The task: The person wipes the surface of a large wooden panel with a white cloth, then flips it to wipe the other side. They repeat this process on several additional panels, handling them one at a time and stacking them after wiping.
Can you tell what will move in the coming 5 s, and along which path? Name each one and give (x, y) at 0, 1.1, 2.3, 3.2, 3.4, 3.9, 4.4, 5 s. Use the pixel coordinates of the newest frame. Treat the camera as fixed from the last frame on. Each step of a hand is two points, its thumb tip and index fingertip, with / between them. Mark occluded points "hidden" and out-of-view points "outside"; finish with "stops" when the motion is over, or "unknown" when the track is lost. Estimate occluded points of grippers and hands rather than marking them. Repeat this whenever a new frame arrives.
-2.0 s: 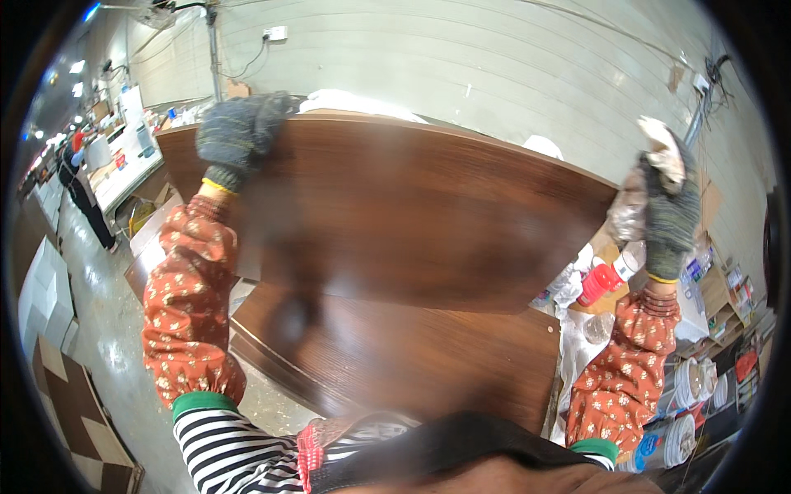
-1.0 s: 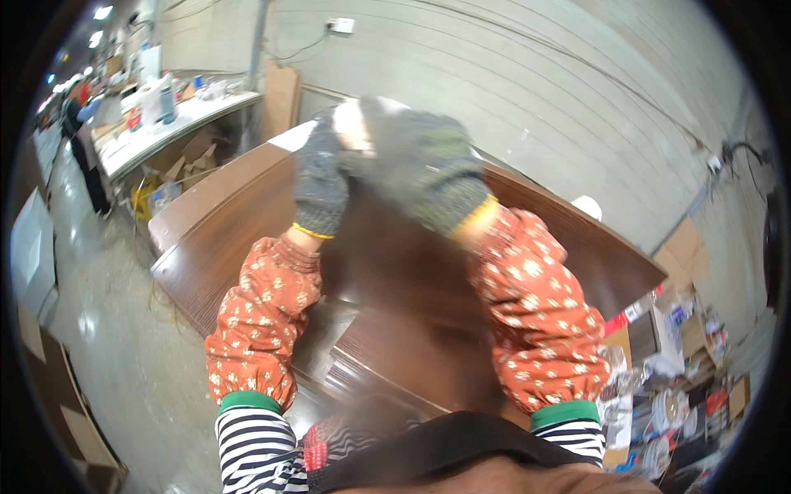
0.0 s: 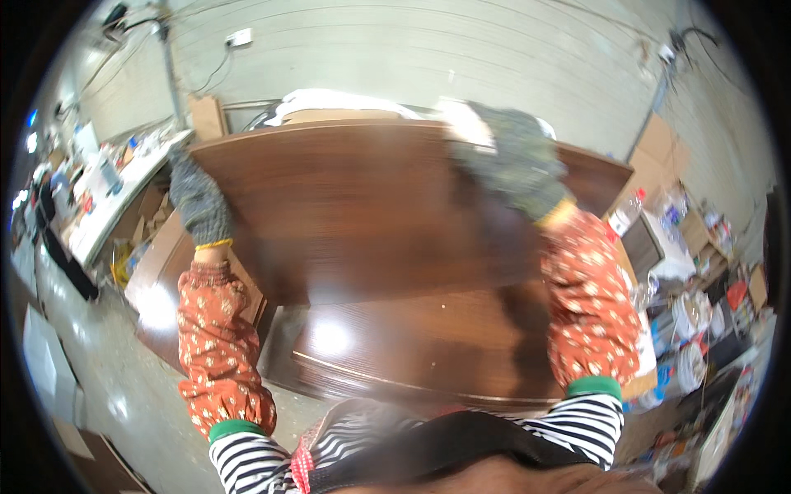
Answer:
large dark wooden panel: (389, 210) (451, 210) (412, 319) (420, 325) (420, 325) (401, 331) (376, 357) (372, 345)
white wiping cloth: (465, 126) (614, 193) (560, 331) (478, 295) (552, 281) (478, 265) (316, 299) (292, 238)
left hand: (191, 168)/(176, 147) (164, 185)/(129, 159) (223, 279)/(224, 265) (237, 243)/(227, 250) (219, 339)/(218, 343) (246, 387)/(241, 379) (264, 394)/(259, 380) (285, 375)/(288, 374)
right hand: (456, 145)/(458, 125) (624, 172)/(624, 165) (560, 307)/(565, 299) (477, 313)/(473, 291) (551, 284)/(554, 273) (470, 278)/(467, 261) (329, 319)/(311, 302) (288, 242)/(293, 231)

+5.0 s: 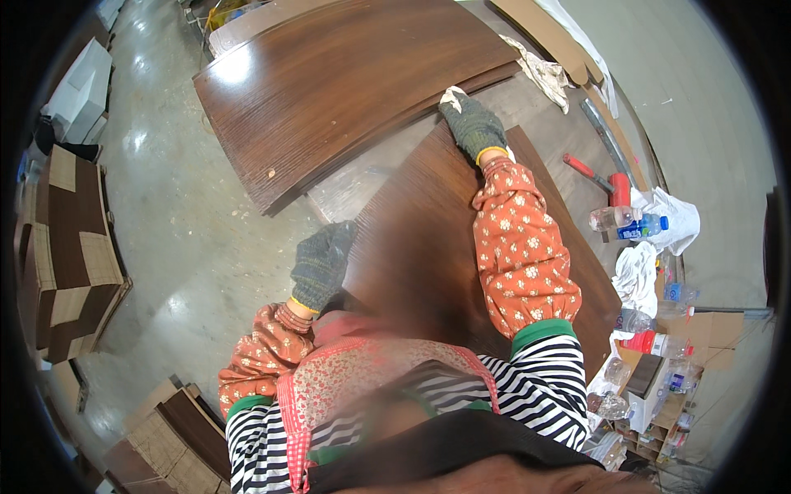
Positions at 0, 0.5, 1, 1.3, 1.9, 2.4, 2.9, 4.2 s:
large dark wooden panel: (439, 253) (448, 251) (482, 260) (482, 260) (482, 260) (474, 308) (485, 316) (475, 329)
white wiping cloth: (454, 99) (457, 99) (426, 132) (373, 231) (444, 316) (545, 452) (550, 458) (509, 485)
left hand: (347, 232)/(349, 230) (350, 243)/(358, 224) (333, 208)/(326, 194) (209, 238)/(212, 216) (344, 163)/(361, 145) (517, 259)/(529, 236) (555, 290)/(560, 258) (553, 308)/(565, 280)
right hand: (449, 100)/(458, 93) (452, 94)/(462, 98) (417, 154)/(407, 130) (362, 252)/(346, 235) (391, 351)/(378, 323) (541, 454)/(552, 450) (546, 456)/(554, 451) (505, 482)/(517, 486)

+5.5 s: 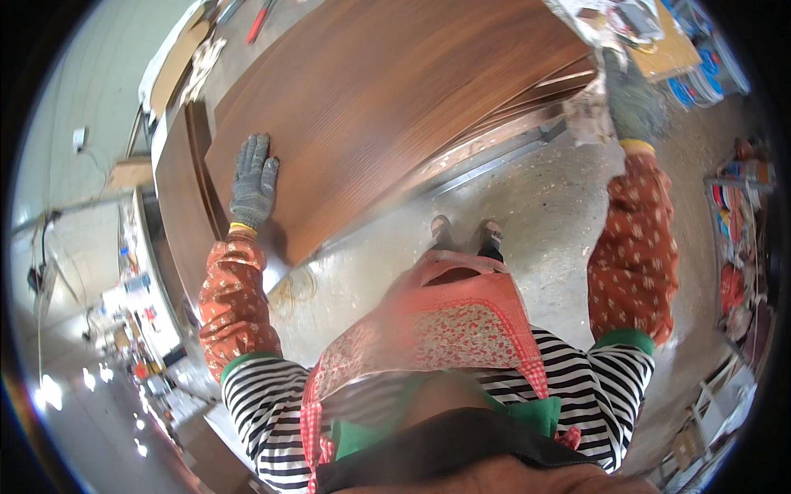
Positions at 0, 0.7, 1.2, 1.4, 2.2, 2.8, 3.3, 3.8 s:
large dark wooden panel: (377, 105) (298, 155) (305, 157) (305, 150) (312, 149) (235, 184) (242, 177) (224, 206)
white wiping cloth: (591, 109) (356, 191) (335, 205) (437, 122) (460, 84) (358, 83) (389, 156) (303, 148)
left hand: (271, 161)/(263, 137) (260, 200)/(245, 180) (258, 198)/(247, 178) (258, 200)/(244, 179) (306, 246)/(298, 206) (256, 266)/(240, 213) (253, 273)/(239, 216) (248, 272)/(233, 220)
right hand: (599, 50)/(612, 42) (330, 232)/(321, 204) (333, 236)/(304, 228) (424, 155)/(398, 125) (441, 107)/(445, 54) (365, 129)/(294, 100) (334, 182)/(278, 157) (287, 197)/(264, 178)

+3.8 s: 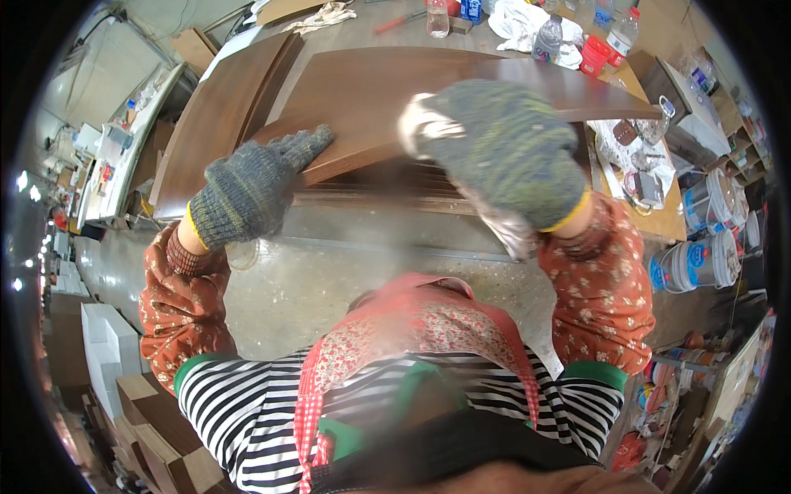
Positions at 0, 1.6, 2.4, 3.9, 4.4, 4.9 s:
large dark wooden panel: (383, 105) (359, 23) (309, 40) (303, 45) (340, 55) (296, 39)
white wiping cloth: (433, 130) outside outside (562, 95) stops
left hand: (289, 185)/(335, 128) (207, 63)/(218, 39) (186, 38)/(183, 26) (143, 151)/(132, 136) (149, 140)/(125, 141) (153, 146)/(138, 137)
right hand: (442, 145)/(430, 119) outside outside (558, 34)/(570, 15) (417, 71)/(419, 55) (562, 8)/(600, 7)

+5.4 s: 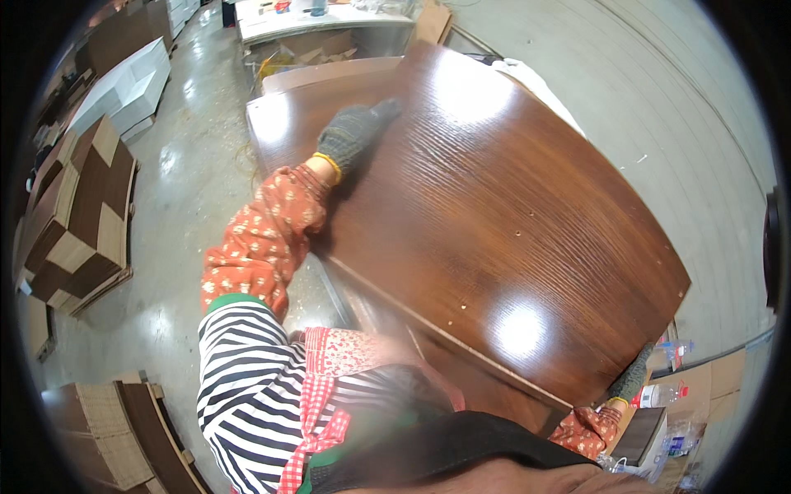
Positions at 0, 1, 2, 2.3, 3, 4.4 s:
large dark wooden panel: (494, 235) (461, 259) (430, 278) (459, 253) (462, 158) (471, 156)
left hand: (378, 121)/(385, 112) (346, 130)/(338, 122) (367, 179)/(363, 142) (367, 256)/(394, 239) (345, 176)/(371, 147) (347, 109)/(362, 104)
right hand: (646, 347)/(640, 338) (580, 358)/(573, 359) (419, 466)/(415, 454) (414, 422)/(413, 407) (475, 311)/(489, 327) (435, 239)/(460, 258)

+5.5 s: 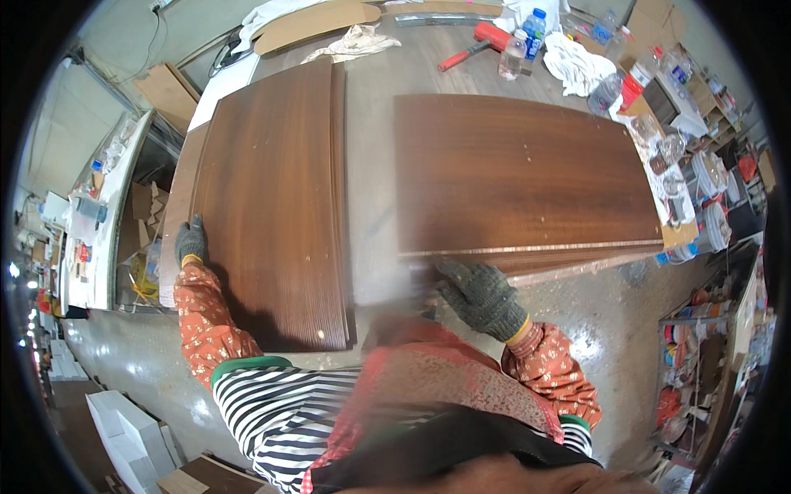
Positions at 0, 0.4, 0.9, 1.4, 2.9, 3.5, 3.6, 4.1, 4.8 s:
large dark wooden panel: (272, 198) (271, 194) (271, 188) (266, 170) (245, 215) stops
small brown sanding block: hidden hidden hidden hidden (649, 218) (494, 177) (450, 199) (340, 284) (333, 101)
left hand: (197, 216)/(185, 225) (194, 200)/(194, 214) (191, 200)/(193, 192) (191, 183)/(185, 190) (361, 176)/(350, 159) (507, 211)/(444, 148) (478, 218)/(415, 164) (363, 295)/(316, 236) (297, 244)/(278, 222)
right hand: (442, 290)/(439, 264) (351, 213)/(360, 183) (312, 188)/(338, 162) (295, 185)/(324, 170) (644, 220)/(651, 211) (500, 195)/(490, 167) (458, 215)/(442, 186) (366, 308)/(325, 281) (331, 106)/(331, 91)

